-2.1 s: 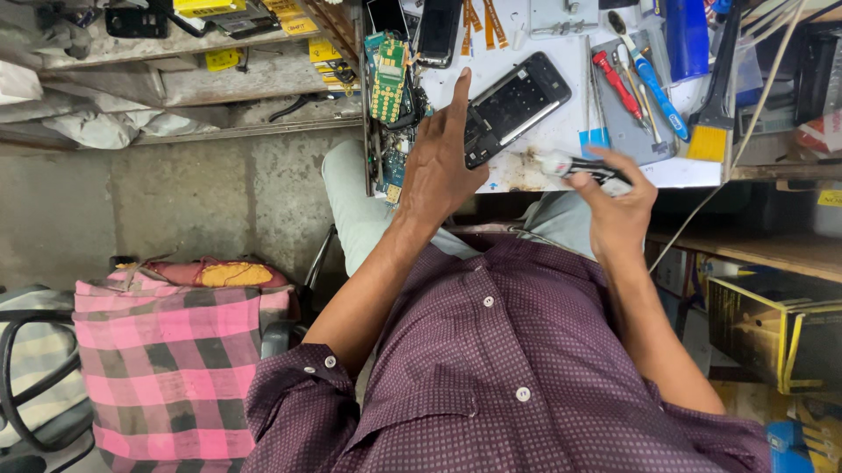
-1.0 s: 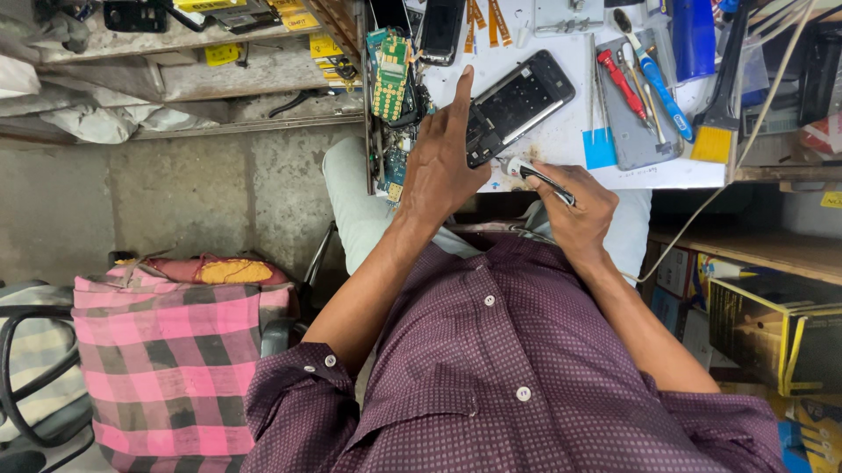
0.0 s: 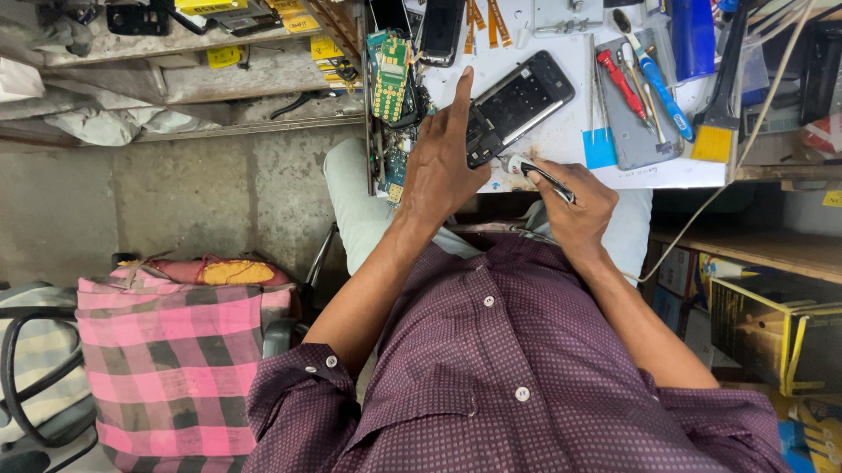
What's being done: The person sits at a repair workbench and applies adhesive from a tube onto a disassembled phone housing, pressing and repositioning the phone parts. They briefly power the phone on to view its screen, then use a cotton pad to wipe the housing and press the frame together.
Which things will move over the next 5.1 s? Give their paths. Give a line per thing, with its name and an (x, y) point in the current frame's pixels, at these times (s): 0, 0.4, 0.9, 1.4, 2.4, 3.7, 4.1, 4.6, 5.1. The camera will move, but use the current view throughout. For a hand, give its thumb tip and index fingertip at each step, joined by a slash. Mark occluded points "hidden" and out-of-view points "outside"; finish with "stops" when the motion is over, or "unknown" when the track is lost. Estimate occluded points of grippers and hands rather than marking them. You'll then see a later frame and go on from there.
black and white adhesive tube: (541, 176) (539, 176) (542, 173) (543, 172) (549, 170) (558, 171) (558, 169) (563, 166) (568, 165)
right hand: (534, 174)/(543, 158) (533, 173)/(542, 157) (534, 171)/(543, 152) (536, 171)/(545, 154) (542, 167)/(549, 151) (551, 169)/(560, 152) (552, 168)/(561, 151) (556, 165)/(566, 148) (561, 165)/(571, 147)

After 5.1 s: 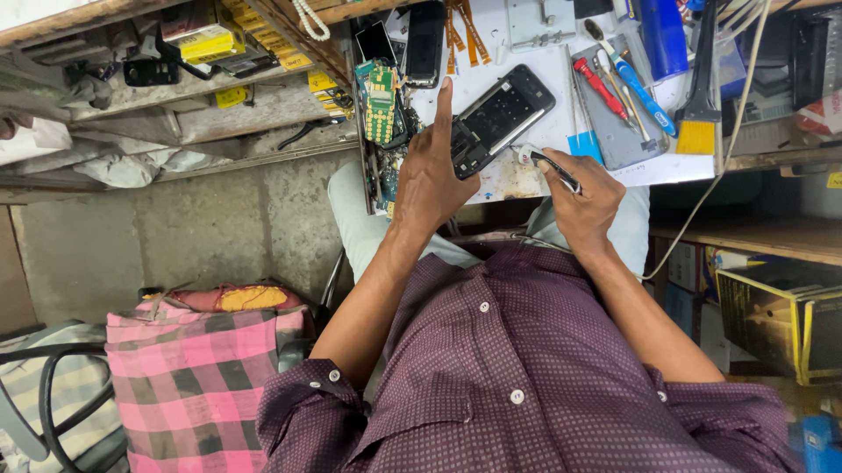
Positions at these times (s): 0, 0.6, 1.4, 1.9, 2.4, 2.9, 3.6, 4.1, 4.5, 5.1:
black and white adhesive tube: (550, 166) (553, 169) (561, 162) (565, 157) stops
right hand: (544, 166)/(552, 148) (545, 167)/(553, 150) (554, 161)/(563, 146) (556, 157)/(568, 143) (555, 159)/(564, 143) (556, 158)/(564, 143) stops

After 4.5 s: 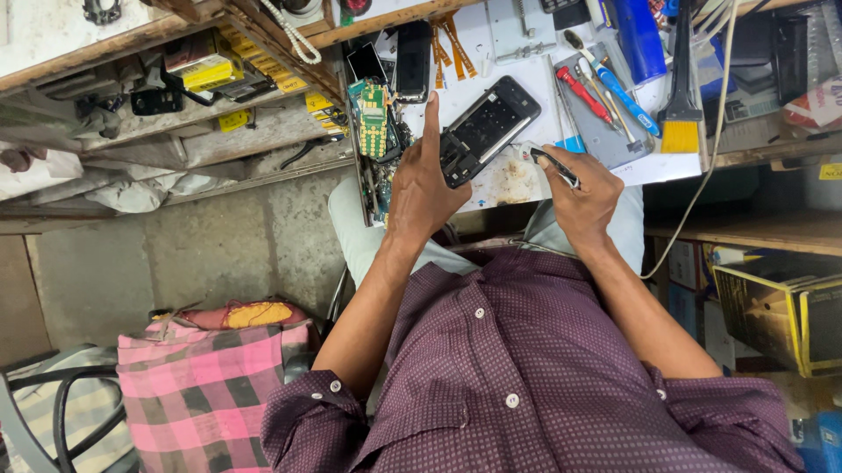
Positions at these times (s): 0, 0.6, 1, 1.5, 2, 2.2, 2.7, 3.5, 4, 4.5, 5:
black and white adhesive tube: (550, 160) (550, 160) (555, 158) (555, 155) (556, 153) (559, 150) (558, 154) (559, 153) (572, 165) (627, 150) (580, 163)
right hand: (543, 161)/(550, 146) (543, 160)/(550, 144) (547, 158)/(555, 143) (547, 156)/(556, 141) (548, 154)/(556, 138) (553, 152)/(558, 134) (552, 156)/(557, 138) (554, 154)/(559, 136) (568, 164)/(569, 148) (617, 149)/(631, 134) (573, 162)/(583, 147)

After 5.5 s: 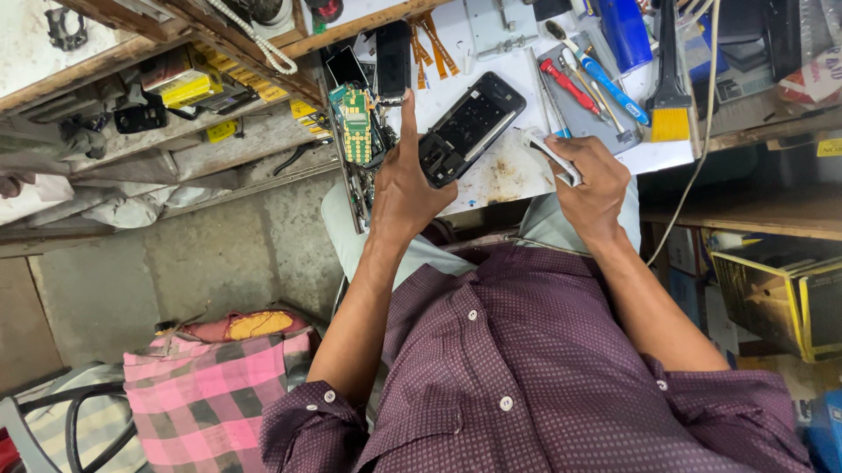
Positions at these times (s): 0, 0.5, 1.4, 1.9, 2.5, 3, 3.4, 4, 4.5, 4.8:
black and white adhesive tube: (553, 156) (546, 158) (544, 159) (545, 157) (545, 153) (549, 151) (550, 149) (553, 149) (557, 152) (535, 169)
right hand: (550, 159)/(553, 139) (546, 163)/(542, 144) (544, 163)/(541, 142) (546, 160)/(542, 140) (548, 158)/(544, 138) (549, 154)/(547, 135) (548, 153)/(549, 134) (551, 150)/(552, 132) (552, 152)/(558, 134) (529, 170)/(533, 154)

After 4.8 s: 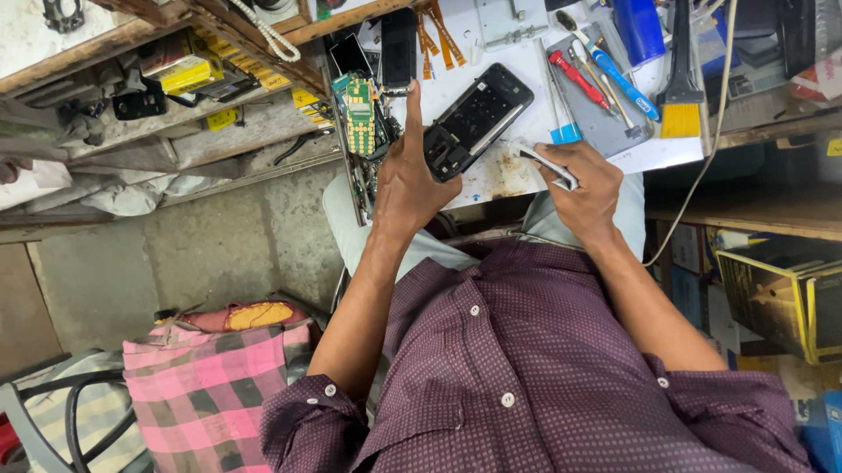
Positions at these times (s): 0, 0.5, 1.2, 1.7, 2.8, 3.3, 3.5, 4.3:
black and white adhesive tube: (543, 162) (533, 165) (537, 162) (530, 169) (590, 167) (588, 165) (588, 168) (606, 148)
right hand: (536, 163)/(542, 146) (532, 167)/(533, 149) (533, 165)/(535, 146) (527, 170)/(528, 152) (581, 169)/(596, 139) (579, 164)/(592, 146) (581, 166)/(596, 150) (634, 143)/(624, 128)

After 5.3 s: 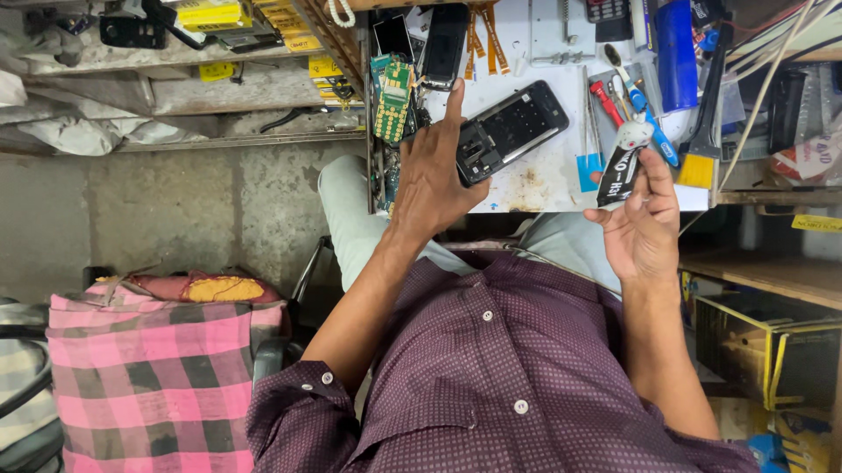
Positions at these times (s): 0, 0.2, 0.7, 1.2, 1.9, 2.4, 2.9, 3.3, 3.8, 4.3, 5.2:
black and white adhesive tube: (622, 164) (626, 163) (640, 166) (638, 137) (608, 128) (606, 157) (611, 155) (572, 160) stops
black disassembled phone housing: (508, 133) (509, 133) (511, 133) (511, 133) (510, 135) (510, 135) (512, 132) (511, 132) (506, 132) (504, 138) (488, 164)
left hand: (485, 185)/(449, 85) (487, 186)/(451, 86) (490, 187)/(451, 87) (488, 188)/(449, 90) (486, 191)/(453, 97) (486, 190)/(454, 98) (487, 188)/(453, 98) (487, 187)/(453, 96) (484, 189)/(447, 98) (485, 195)/(442, 108) (481, 223)/(427, 154)
right hand: (633, 194)/(643, 153) (626, 195)/(643, 150) (625, 191)/(665, 160) (614, 156)/(641, 122) (590, 144)/(619, 126) (607, 173)/(644, 146) (607, 171)/(611, 157) (587, 158)/(600, 119) (550, 136)/(534, 77) (551, 126)/(534, 80) (531, 145)/(508, 101)

